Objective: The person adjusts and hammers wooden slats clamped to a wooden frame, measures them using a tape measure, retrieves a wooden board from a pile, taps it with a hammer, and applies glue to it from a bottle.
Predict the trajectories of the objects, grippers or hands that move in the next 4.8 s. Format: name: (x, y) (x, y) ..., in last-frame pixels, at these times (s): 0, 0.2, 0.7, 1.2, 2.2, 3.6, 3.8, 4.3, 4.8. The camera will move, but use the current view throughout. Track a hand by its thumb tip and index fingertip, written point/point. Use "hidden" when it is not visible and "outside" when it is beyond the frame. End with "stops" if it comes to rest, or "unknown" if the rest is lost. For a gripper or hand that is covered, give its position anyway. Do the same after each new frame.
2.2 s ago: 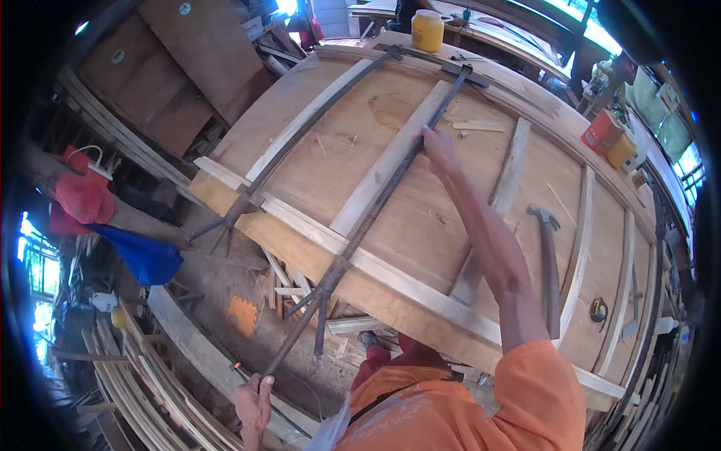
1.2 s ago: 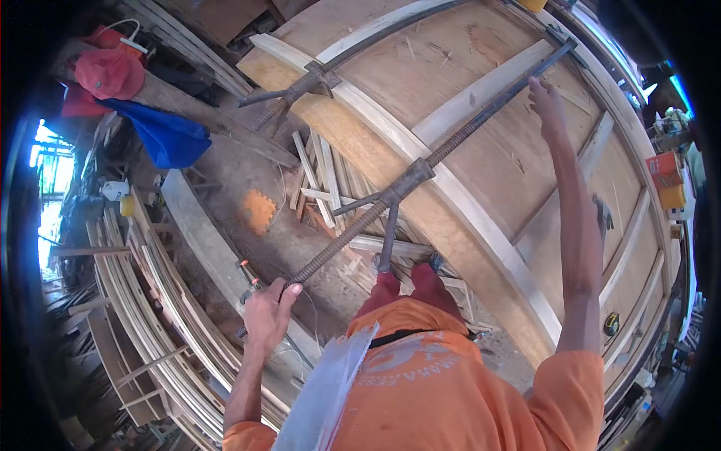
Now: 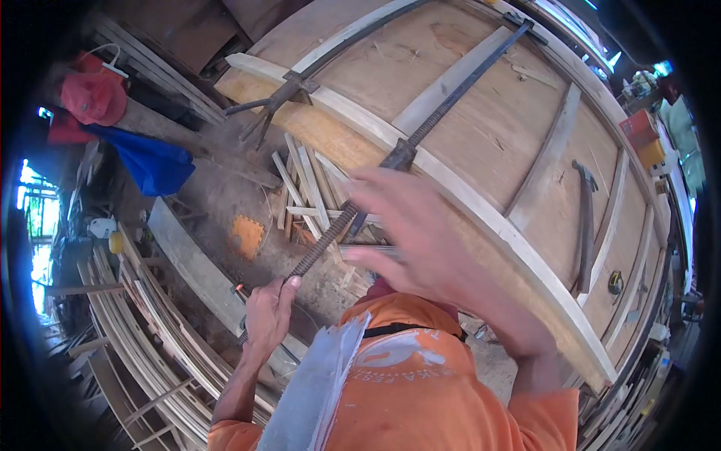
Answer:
left hand: (295, 276)/(286, 296) (293, 276)/(284, 297) (293, 278)/(287, 298) (293, 277)/(287, 298) (300, 275)/(295, 276) (355, 180)/(345, 176) (366, 186)/(358, 180) (370, 197)/(380, 207) (373, 200)/(374, 216)
right hand: (357, 240)/(367, 214) (354, 254)/(349, 236) (354, 216)/(361, 186) (400, 292)/(393, 290) (333, 237)/(353, 237) (380, 196)/(372, 205) (368, 209)/(370, 205) (282, 172)/(300, 161) (348, 198)/(351, 195)

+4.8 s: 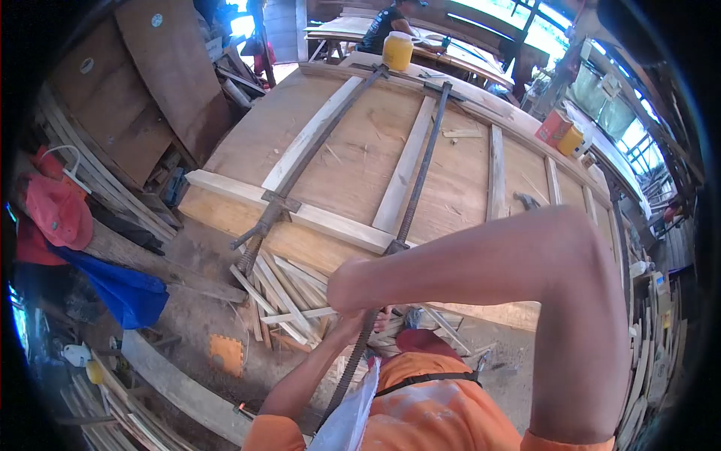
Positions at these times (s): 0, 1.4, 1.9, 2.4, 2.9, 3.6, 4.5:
long threaded bar clamp with pronged handle: (401, 239) (424, 245) (423, 244) (407, 243) (406, 232) (415, 232) (461, 229)
left hand: (379, 297)/(383, 309) (366, 305)/(384, 310) (391, 299)/(395, 306) (382, 299)/(388, 312) (381, 294)/(386, 310) (354, 284)/(345, 285) (548, 259)/(557, 268)
right hand: (363, 302)/(363, 299) (417, 327)/(415, 310) (327, 311)/(354, 321) (332, 322)/(358, 319) (347, 308)/(356, 316) (443, 313)/(431, 307) (475, 431)/(470, 433)

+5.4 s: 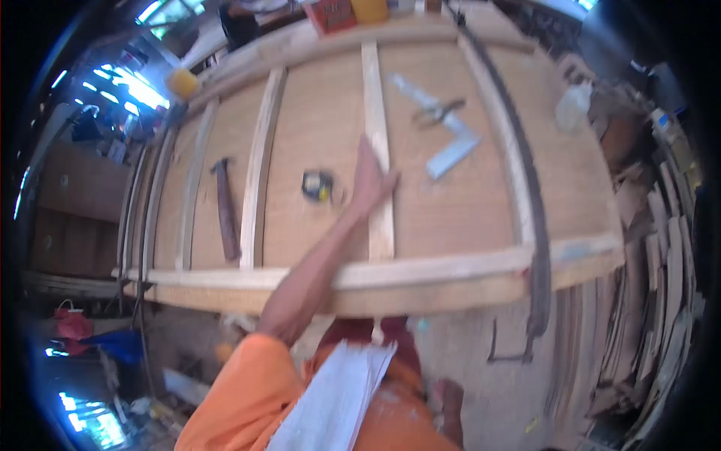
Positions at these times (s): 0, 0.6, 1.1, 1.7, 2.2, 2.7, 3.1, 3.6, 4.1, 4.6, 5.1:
claw hammer with wooden handle: (226, 209) (226, 209) (226, 202) (282, 266) (299, 335) (275, 367) (281, 368) (281, 318) (283, 355) (296, 317) (298, 357)
left hand: (397, 167)/(364, 131) (378, 150)/(342, 117) (213, 124)/(213, 111) (200, 147)/(207, 138) (244, 212)/(230, 177) (258, 193)/(237, 167) (265, 197)/(241, 168) (263, 192)/(242, 167) (264, 191)/(244, 171) (267, 193)/(249, 175) (260, 191)/(242, 169)
right hand: (446, 377)/(439, 379) (292, 294)/(297, 290) (211, 225)/(216, 203) (243, 300)/(261, 276) (287, 361)/(290, 357) (251, 383)/(263, 361) (258, 384)/(269, 362) (255, 360)/(268, 343) (252, 357)/(273, 345) (265, 340)/(289, 329) (270, 372)/(295, 371)

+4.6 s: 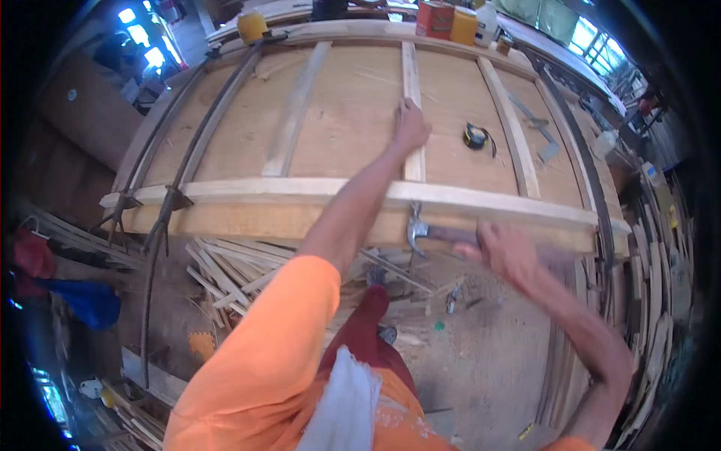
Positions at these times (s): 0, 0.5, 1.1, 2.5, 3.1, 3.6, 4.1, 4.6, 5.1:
claw hammer with wooden handle: (473, 239) (492, 276) (510, 233) (592, 246) (581, 247) (600, 248) (605, 252) (605, 243) (632, 212)
left hand: (430, 127)/(413, 105) (430, 120)/(412, 95) (524, 171)/(539, 167) (526, 169)/(542, 168) (523, 168)/(537, 167) (570, 184)/(585, 182) (570, 228)/(586, 208) (561, 224)/(582, 204) (571, 204)/(578, 191)
right hand: (459, 255)/(489, 241) (480, 289)/(507, 281) (528, 246)/(516, 240) (587, 241)/(578, 238) (583, 238)/(577, 237) (593, 248)/(584, 244) (595, 255)/(586, 251) (592, 243)/(582, 239) (609, 230)/(607, 224)

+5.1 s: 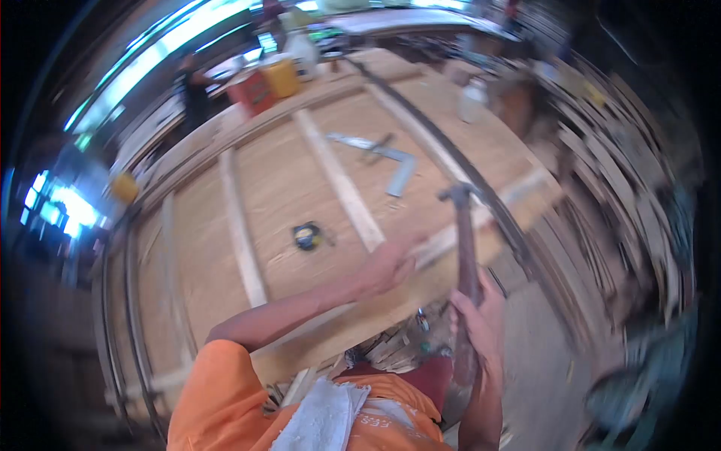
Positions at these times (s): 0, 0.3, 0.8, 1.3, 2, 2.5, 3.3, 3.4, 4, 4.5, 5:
claw hammer with wooden handle: (467, 282) (499, 265) (552, 337) (597, 292) (596, 137) (492, 71) (404, 60) stops
small whitish plastic glue bottle: (472, 101) (472, 101) (472, 101) (472, 101) (472, 101) (472, 101) (466, 96) (464, 84) (390, 37) (381, 60) (380, 60)
left hand: (419, 257)/(424, 233) (408, 313)/(401, 328) (483, 372)/(483, 368) (562, 327)/(555, 322) (576, 175)/(569, 170) (546, 157)/(541, 157) (468, 83)/(464, 90) (467, 75)/(461, 77) (478, 69)/(476, 68) (525, 111)/(530, 114) (541, 157)/(558, 173)
right hand: (460, 290)/(463, 271) (506, 308)/(489, 264) (577, 347)/(547, 327) (622, 303)/(603, 284) (602, 141)/(589, 128) (491, 70)/(485, 67) (426, 48)/(418, 45) (458, 52)/(447, 49) (394, 40)/(386, 37) (387, 60)/(379, 56) (430, 64)/(430, 71)

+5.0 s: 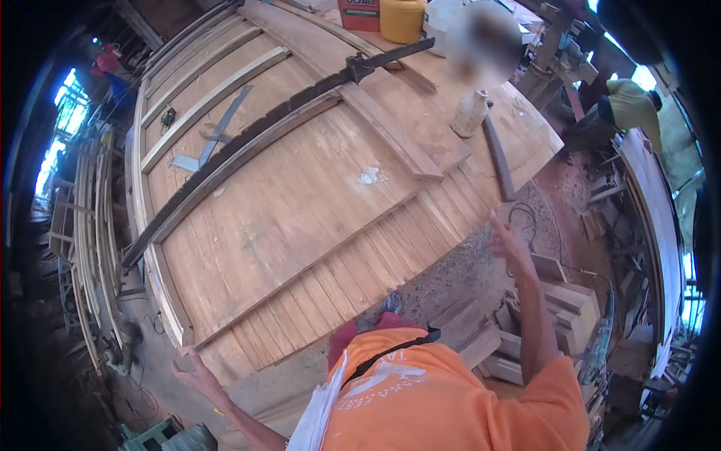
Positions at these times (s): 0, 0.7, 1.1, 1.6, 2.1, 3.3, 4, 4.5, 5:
ladder-like wooden frame of slats: (203, 73) (148, 91) (147, 90) (147, 111) (154, 113) (219, 79) stops
left hand: (190, 347)/(172, 357) (188, 340)/(176, 336) (182, 343)/(179, 339) (179, 332)/(179, 332) (182, 332)/(183, 333) (238, 411)/(241, 411) (211, 415)/(217, 415) (93, 362)/(97, 356) (57, 317)/(56, 314)
right hand: (488, 212)/(493, 223) (448, 182)/(447, 162) (433, 174)/(429, 156) (423, 155)/(423, 145) (431, 153)/(431, 144) (203, 393)/(209, 392) (147, 401)/(141, 397) (135, 300)/(140, 297) (141, 260)/(145, 259)

